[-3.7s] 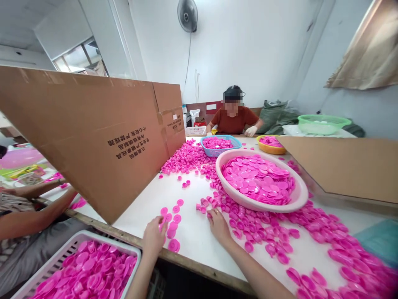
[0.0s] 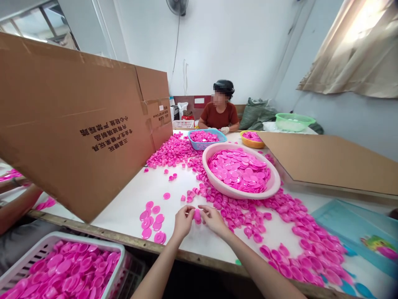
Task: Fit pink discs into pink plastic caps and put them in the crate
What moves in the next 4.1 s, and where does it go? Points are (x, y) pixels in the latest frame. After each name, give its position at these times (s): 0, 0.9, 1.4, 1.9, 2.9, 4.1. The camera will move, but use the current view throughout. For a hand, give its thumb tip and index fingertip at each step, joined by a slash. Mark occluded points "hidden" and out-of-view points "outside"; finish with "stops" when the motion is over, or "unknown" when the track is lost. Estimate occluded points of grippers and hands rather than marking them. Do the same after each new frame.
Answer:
pink disc: (197, 214) (199, 221) (177, 223) hidden hidden hidden
pink plastic cap: (198, 219) (200, 224) (176, 225) hidden hidden hidden
pink disc: (167, 196) (167, 196) (167, 196) (167, 196) (193, 213) (198, 229)
left hand: (192, 210)/(195, 210) (195, 208)/(194, 207) (176, 211)/(175, 214) (132, 218)/(129, 214) (189, 209)/(192, 211) (194, 211)/(193, 212)
right hand: (201, 211)/(198, 207) (198, 218)/(199, 217) (196, 210)/(193, 212) (213, 200)/(204, 196) (202, 211)/(200, 206) (195, 220)/(197, 219)

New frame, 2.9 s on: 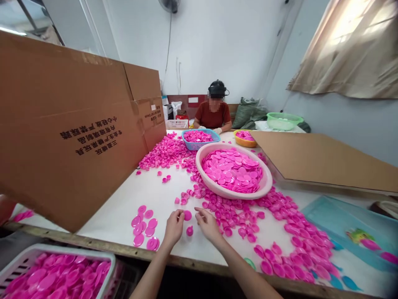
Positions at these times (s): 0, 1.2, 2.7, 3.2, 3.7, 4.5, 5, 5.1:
pink disc: (187, 215) (192, 230) hidden hidden hidden hidden hidden hidden
right hand: (197, 213)/(194, 208) (189, 222)/(192, 221) unknown

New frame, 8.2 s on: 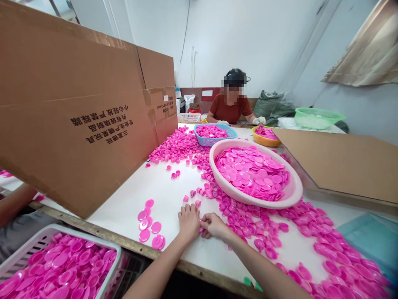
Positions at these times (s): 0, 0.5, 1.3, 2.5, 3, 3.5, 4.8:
pink disc: (200, 227) (166, 238) hidden hidden hidden hidden hidden
pink plastic cap: (201, 230) (164, 241) hidden hidden hidden hidden hidden
pink disc: hidden hidden (159, 222) (203, 225) (203, 225) hidden hidden
pink plastic cap: (198, 203) (198, 203) (203, 223) (202, 229) (202, 229) hidden hidden
left hand: (198, 210)/(196, 210) (165, 221)/(160, 226) (162, 223)/(161, 222) (201, 207)/(199, 208) (203, 208)/(200, 212) (130, 252)/(124, 247) (196, 221)/(197, 225)
right hand: (199, 223)/(201, 224) (197, 219)/(194, 218) (206, 226)/(202, 218) (201, 221)/(202, 222) (202, 223)/(199, 224) (224, 208)/(220, 202) (201, 228)/(199, 226)

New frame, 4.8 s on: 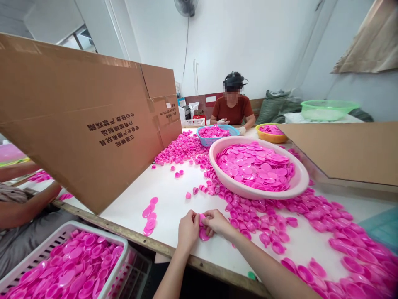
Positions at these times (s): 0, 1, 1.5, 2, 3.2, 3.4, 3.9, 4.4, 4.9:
pink disc: hidden (149, 231) (161, 223) (171, 216) (202, 218) (204, 217) (192, 217) hidden hidden
pink plastic cap: hidden hidden hidden (203, 220) (203, 219) (204, 219) (192, 218) hidden hidden
right hand: (202, 222)/(200, 220) (199, 218)/(195, 214) (224, 200)/(213, 191) (202, 220)/(198, 212) (204, 218)/(204, 215) (204, 220)/(203, 217) (201, 210)/(199, 212) (209, 200)/(205, 199) (197, 205)/(192, 199)

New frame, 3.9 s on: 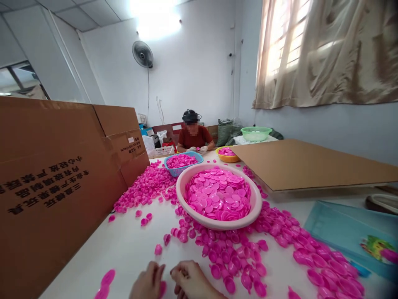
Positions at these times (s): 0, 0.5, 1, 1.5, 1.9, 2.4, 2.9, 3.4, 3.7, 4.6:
pink disc: hidden outside outside (160, 279) (170, 285) (171, 285) outside hidden hidden hidden
pink plastic cap: hidden hidden (168, 260) (167, 284) (171, 290) (173, 290) outside hidden hidden hidden
pink disc: hidden outside outside outside outside outside outside outside outside (174, 272)
pink plastic cap: hidden hidden hidden hidden hidden hidden hidden (178, 247) (173, 277) (175, 278)
left hand: (157, 268)/(158, 276) outside outside (162, 271)/(161, 273) (166, 276)/(166, 282) (166, 259)/(166, 259) outside outside/(109, 298) outside/(126, 290) (170, 255)/(169, 260)
right hand: (172, 272)/(171, 274) (181, 250)/(177, 249) (167, 263)/(161, 256) (168, 272)/(165, 266) (169, 278)/(169, 283) (173, 279)/(171, 283) (181, 245)/(177, 239) (181, 251)/(178, 245) (177, 266)/(175, 262) (174, 268)/(175, 271)

